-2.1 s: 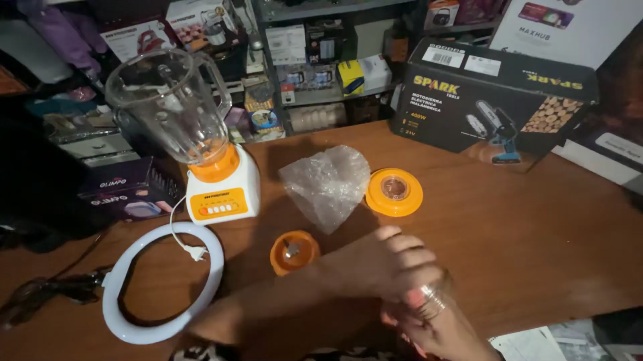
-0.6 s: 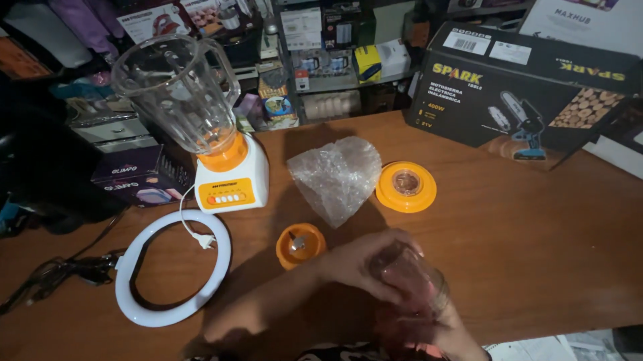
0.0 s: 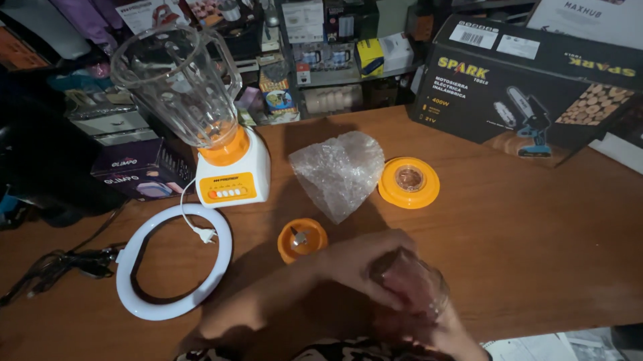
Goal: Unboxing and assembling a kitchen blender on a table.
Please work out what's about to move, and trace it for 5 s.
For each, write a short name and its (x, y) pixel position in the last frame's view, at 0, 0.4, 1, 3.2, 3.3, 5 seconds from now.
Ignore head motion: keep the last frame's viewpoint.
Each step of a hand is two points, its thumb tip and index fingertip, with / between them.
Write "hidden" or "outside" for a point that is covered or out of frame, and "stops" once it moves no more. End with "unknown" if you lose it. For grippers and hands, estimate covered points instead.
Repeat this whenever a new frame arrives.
small clear grinder cup: (410, 284) (410, 266) (416, 272) (401, 273) (404, 266) (356, 208)
pink cloth: (407, 296) (404, 310) (412, 289) (423, 270) (428, 271) hidden
left hand: (396, 308)/(412, 257) (409, 271)/(412, 245) (410, 307)/(421, 239) (408, 287)/(412, 260) (414, 292)/(417, 260) (326, 182)/(362, 192)
right hand: (383, 323)/(379, 276) (396, 294)/(391, 260) (402, 323)/(408, 259) (414, 285)/(410, 289) (428, 289)/(424, 267) unknown

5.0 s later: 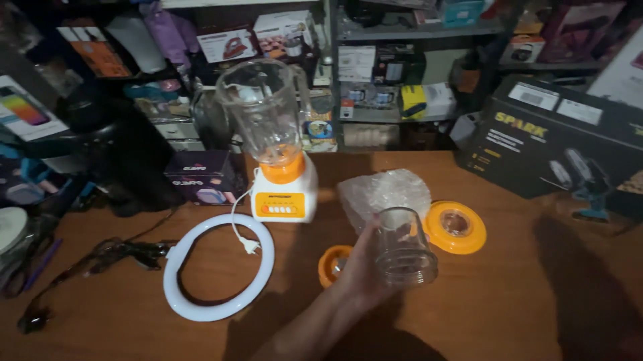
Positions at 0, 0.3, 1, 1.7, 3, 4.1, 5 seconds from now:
small clear grinder cup: (404, 247) (386, 239) (412, 305) (443, 303) (458, 302) (454, 294) (444, 282)
orange blade base: (336, 266) (336, 266) (336, 266) (351, 271) (404, 283) (401, 272) (396, 267)
left hand: (377, 217)/(411, 232) (357, 209)/(397, 222) (388, 262)/(424, 274) (356, 303)/(331, 254) (405, 272)/(420, 241) (401, 281)/(408, 226) (392, 288)/(398, 228)

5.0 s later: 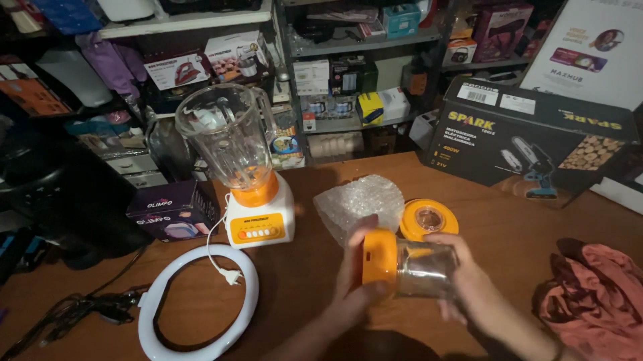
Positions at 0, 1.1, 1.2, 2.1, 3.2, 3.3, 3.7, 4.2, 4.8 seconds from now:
small clear grinder cup: (426, 270) (410, 302) (403, 298) (408, 289) (407, 317) (407, 315) (424, 308) (400, 264) (390, 278)
orange blade base: (379, 264) (375, 289) (367, 290) (379, 295) (433, 289) (434, 287) (462, 286) (446, 254) (401, 293)
bubble wrap bag: (359, 204) (359, 204) (359, 204) (359, 204) (359, 204) (364, 213) (386, 222) (392, 259) (384, 232)
left hand: (379, 284)/(375, 224) (388, 323)/(393, 274) (382, 323)/(377, 268) (387, 329)/(370, 266) (342, 235)/(328, 231) (340, 231)/(331, 223) (371, 241)/(382, 216) (381, 291)/(394, 243) (416, 306)/(403, 261)
right hand: (455, 284)/(433, 241) (412, 274)/(425, 314) (408, 284)/(416, 301) (394, 306)/(407, 263) (419, 328)/(453, 261) (421, 326)/(435, 281) (449, 326)/(446, 288) (421, 288)/(434, 255) (398, 340)/(427, 258)

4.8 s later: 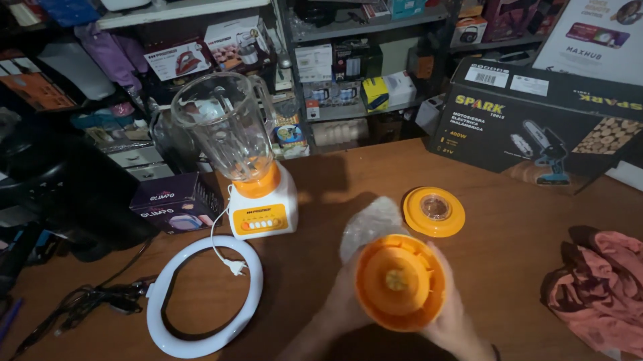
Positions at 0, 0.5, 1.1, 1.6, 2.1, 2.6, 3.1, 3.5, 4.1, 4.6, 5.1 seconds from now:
small clear grinder cup: (389, 267) (379, 280) (365, 277) hidden hidden hidden hidden hidden hidden hidden hidden
orange blade base: (400, 283) (352, 238) (340, 234) (388, 257) (399, 265) (394, 292) (386, 290) (389, 290) (387, 291) (375, 278) (377, 292)
bubble wrap bag: (372, 225) (390, 258) (391, 269) (386, 327) (388, 311) (362, 298) (360, 295) (370, 298) (378, 300) (382, 268) (365, 270)
left hand: (413, 296)/(401, 251) (374, 285)/(372, 253) (370, 279)/(357, 245) (405, 306)/(378, 248) (396, 305)/(381, 253) (359, 269)/(367, 242) (367, 270)/(364, 242) (361, 273)/(354, 270) (358, 279)/(372, 261) (351, 263)/(354, 256) (339, 261)/(340, 257)
right hand: (397, 329)/(427, 247) (402, 292)/(396, 282) (413, 312)/(414, 303) (408, 306)/(413, 265) (408, 303)/(433, 259) (411, 321)/(422, 298) (402, 319)/(410, 284) (419, 309)/(415, 299) (423, 308)/(414, 312) (448, 277)/(437, 274) (404, 291)/(400, 277)

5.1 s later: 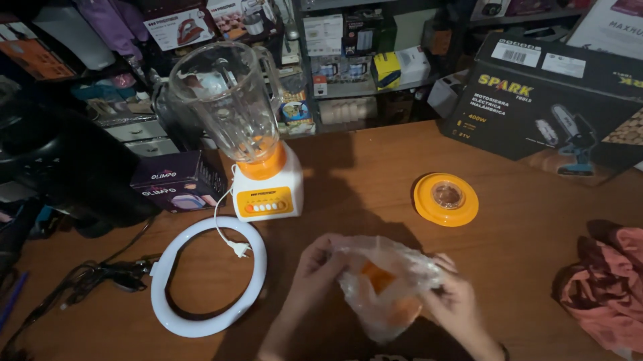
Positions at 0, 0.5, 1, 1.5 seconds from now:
orange blade base: (387, 287) (391, 265) (388, 259) hidden
bubble wrap bag: (387, 286) (396, 277) (396, 276) (391, 286)
left hand: (347, 253)/(349, 248) (366, 262)/(361, 258) (397, 303)/(408, 299) (401, 302)/(410, 249)
right hand: (415, 286)/(411, 271) (424, 280)/(429, 262) (393, 313)/(411, 248) (401, 282)/(399, 269)

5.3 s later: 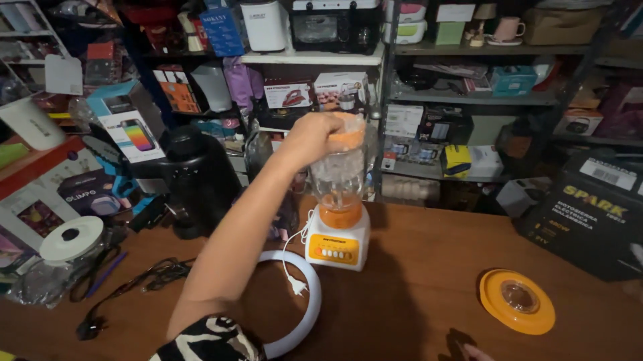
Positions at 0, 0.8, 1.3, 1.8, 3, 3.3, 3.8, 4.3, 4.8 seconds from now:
small clear grinder cup: (340, 168) (337, 181) (337, 183) (343, 182) stops
orange blade base: (344, 133) (340, 150) stops
bubble wrap bag: (340, 155) (338, 166) (338, 178) (343, 162) stops
orange blender lid: (516, 301) (516, 301) (516, 301) (525, 307) (475, 331) (454, 329) (455, 326) (475, 332) outside
left hand: (348, 149)/(335, 141) (339, 140)/(329, 143) (372, 150)/(350, 151) (429, 289)/(424, 247) (441, 303)/(464, 304) (427, 305)/(453, 307) (420, 292)/(464, 305) (441, 305)/(471, 314) (520, 357)/(539, 341)

